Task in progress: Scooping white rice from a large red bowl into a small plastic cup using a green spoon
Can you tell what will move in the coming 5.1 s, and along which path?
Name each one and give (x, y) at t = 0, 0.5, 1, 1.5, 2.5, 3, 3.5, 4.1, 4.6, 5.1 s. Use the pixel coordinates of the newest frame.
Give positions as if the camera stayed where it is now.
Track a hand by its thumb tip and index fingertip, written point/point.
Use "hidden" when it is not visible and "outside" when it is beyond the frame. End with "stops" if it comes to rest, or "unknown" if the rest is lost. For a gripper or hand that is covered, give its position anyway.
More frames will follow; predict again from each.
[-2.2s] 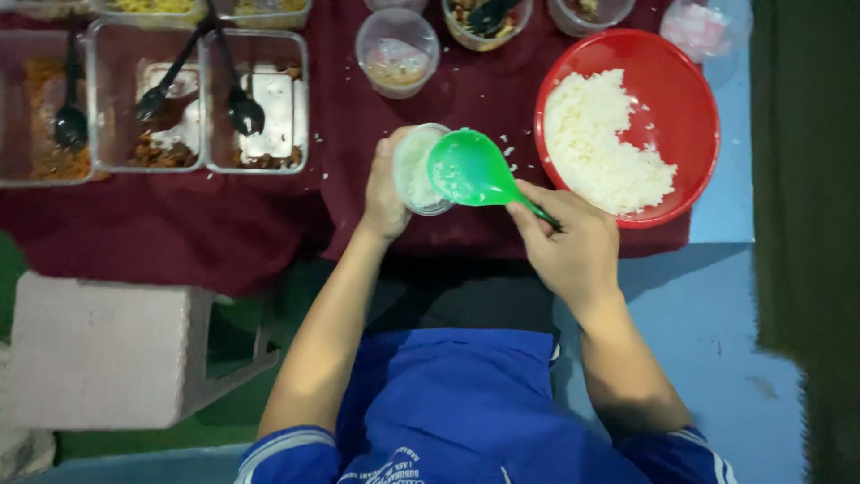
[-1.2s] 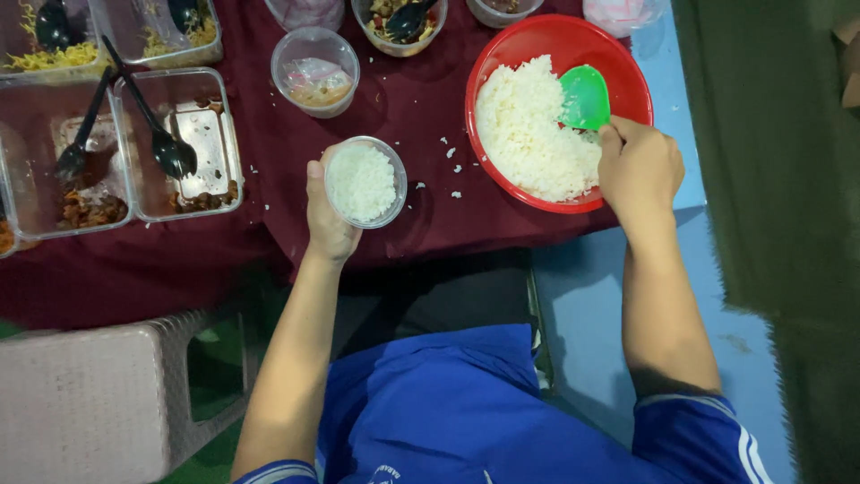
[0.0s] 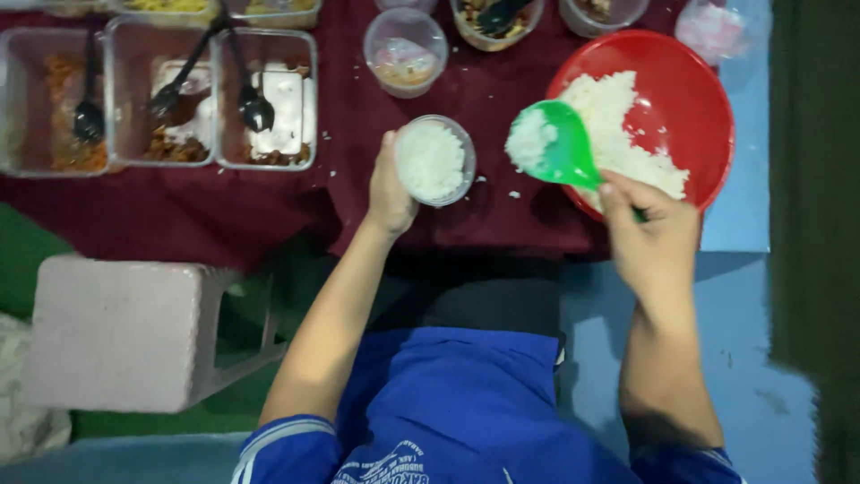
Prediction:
green plastic rice spoon: (564, 152) (465, 157) (472, 170) (469, 177) (474, 169) (477, 176) (476, 182) (465, 182) (472, 186) (465, 190)
left hand: (388, 135)/(430, 124) (388, 134)/(431, 131) (392, 133)/(435, 129) (393, 137)/(442, 130) (397, 131)/(442, 124) (399, 130)/(444, 124) (401, 138)/(445, 135) (397, 138)/(444, 130) (395, 137)/(443, 126) (398, 140)/(438, 133)
right hand: (609, 188)/(608, 175) (499, 197)/(497, 179) (506, 203)/(505, 187) (498, 210)/(494, 190) (505, 198)/(501, 175) (506, 204)/(505, 183) (508, 208)/(509, 189) (498, 206)/(500, 189) (506, 206)/(505, 192) (497, 216)/(496, 195)

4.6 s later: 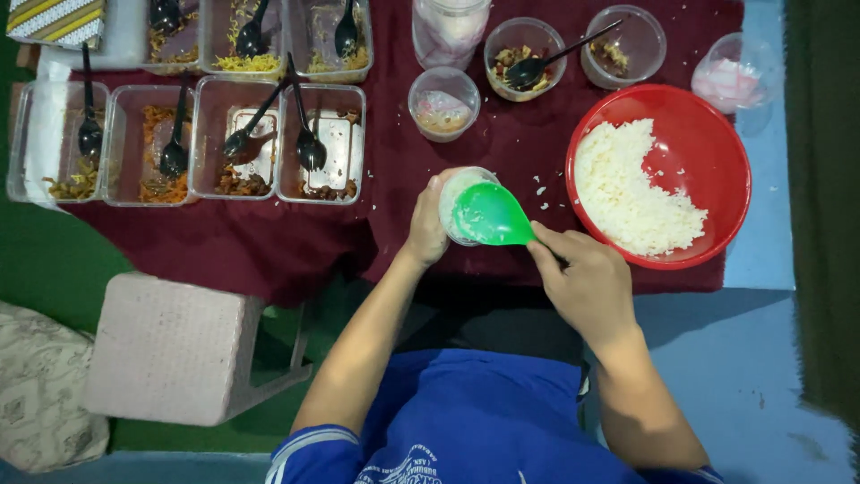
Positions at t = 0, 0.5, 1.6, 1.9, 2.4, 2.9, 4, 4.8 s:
green plastic rice spoon: (501, 222) (495, 226) (498, 229) (498, 223) (496, 225) (495, 227) (488, 219) (480, 222)
left hand: (433, 178)/(475, 169) (435, 180)/(470, 174) (435, 180)/(472, 173) (434, 181)/(473, 174) (434, 181)/(471, 173) (437, 187)/(475, 178) (422, 177)/(458, 174) (429, 174)/(466, 176)
right hand: (532, 241)/(531, 228) (524, 249)/(523, 230) (526, 251)/(524, 230) (526, 249)/(526, 226) (523, 248)/(521, 229) (523, 248)/(522, 231) (522, 236)/(516, 224) (519, 239)/(510, 228)

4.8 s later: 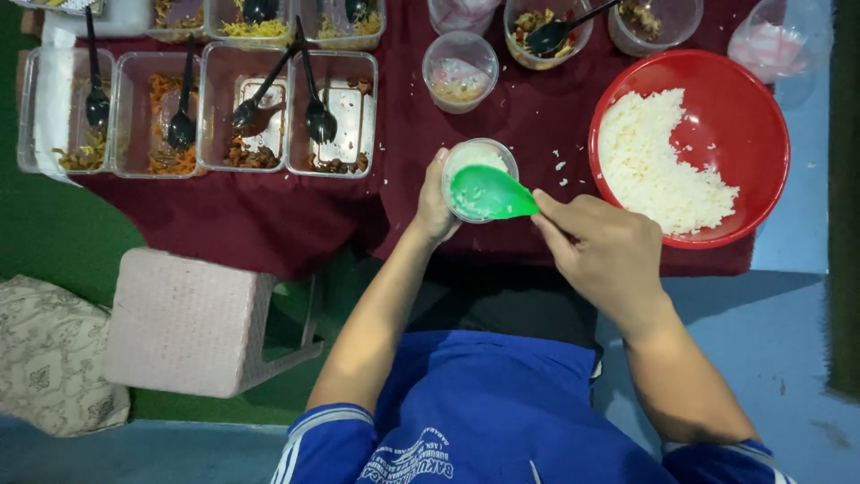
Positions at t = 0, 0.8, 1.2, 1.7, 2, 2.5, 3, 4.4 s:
green plastic rice spoon: (501, 196) (519, 196) (523, 190) (517, 185) (506, 186) (499, 192) (510, 195) (501, 193)
left hand: (446, 147)/(484, 149) (447, 148)/(483, 140) (449, 148)/(481, 132) (442, 144)/(482, 136) (441, 148)/(477, 141) (444, 149)/(482, 139) (448, 149)/(487, 139) (447, 150)/(485, 145)
right hand: (542, 215)/(532, 202) (554, 218)/(549, 201) (558, 214)/(554, 197) (548, 214)/(550, 193) (534, 212)/(536, 195) (527, 215)/(530, 197) (543, 220)/(542, 202) (530, 218)/(532, 201)

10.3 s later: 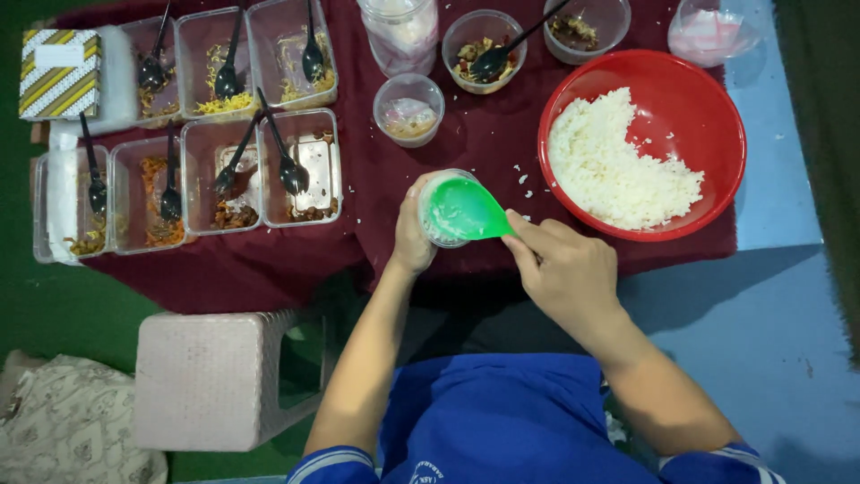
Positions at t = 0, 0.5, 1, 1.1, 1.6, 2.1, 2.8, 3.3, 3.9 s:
green plastic rice spoon: (477, 215) (485, 217) (476, 213) (471, 210) (463, 213) (464, 212) (460, 217) (459, 212) (464, 208)
left hand: (413, 185)/(452, 172) (418, 186)/(453, 175) (408, 182)/(444, 173) (409, 182)/(442, 173) (406, 183)/(441, 171) (407, 187)/(446, 171) (405, 189)/(439, 172) (405, 188)/(435, 163) (402, 181)/(436, 161)
right hand: (510, 233)/(509, 219) (517, 235)/(515, 220) (508, 231)/(505, 219) (505, 231)/(497, 214) (496, 233)/(491, 213) (499, 235)/(491, 213) (491, 236)/(483, 219) (491, 229)/(484, 210) (502, 231)/(490, 210)

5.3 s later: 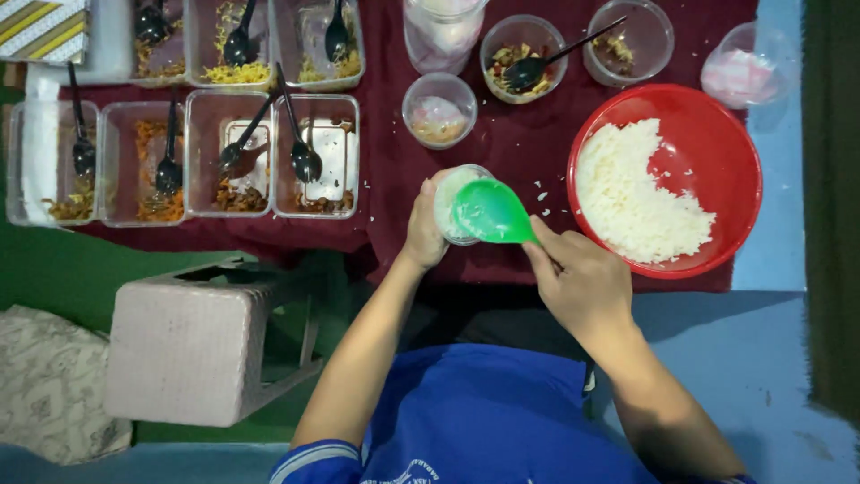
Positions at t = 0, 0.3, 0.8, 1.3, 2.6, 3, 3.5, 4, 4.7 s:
green plastic rice spoon: (501, 218) (497, 221) (500, 218) (504, 219) (488, 217) (498, 219) (504, 213) (488, 219) (481, 225)
left hand: (425, 178)/(469, 169) (430, 182)/(471, 171) (438, 184)/(479, 177) (442, 187)/(482, 176) (424, 180)/(465, 174) (427, 181)/(469, 174) (427, 183)/(464, 167) (423, 182)/(460, 171) (416, 183)/(457, 179)
right hand: (528, 245)/(528, 223) (526, 247)/(526, 226) (529, 245)/(525, 225) (534, 246)/(527, 224) (516, 241)/(510, 226) (529, 254)/(520, 222) (536, 243)/(533, 218) (519, 242)/(517, 223) (510, 248)/(503, 231)

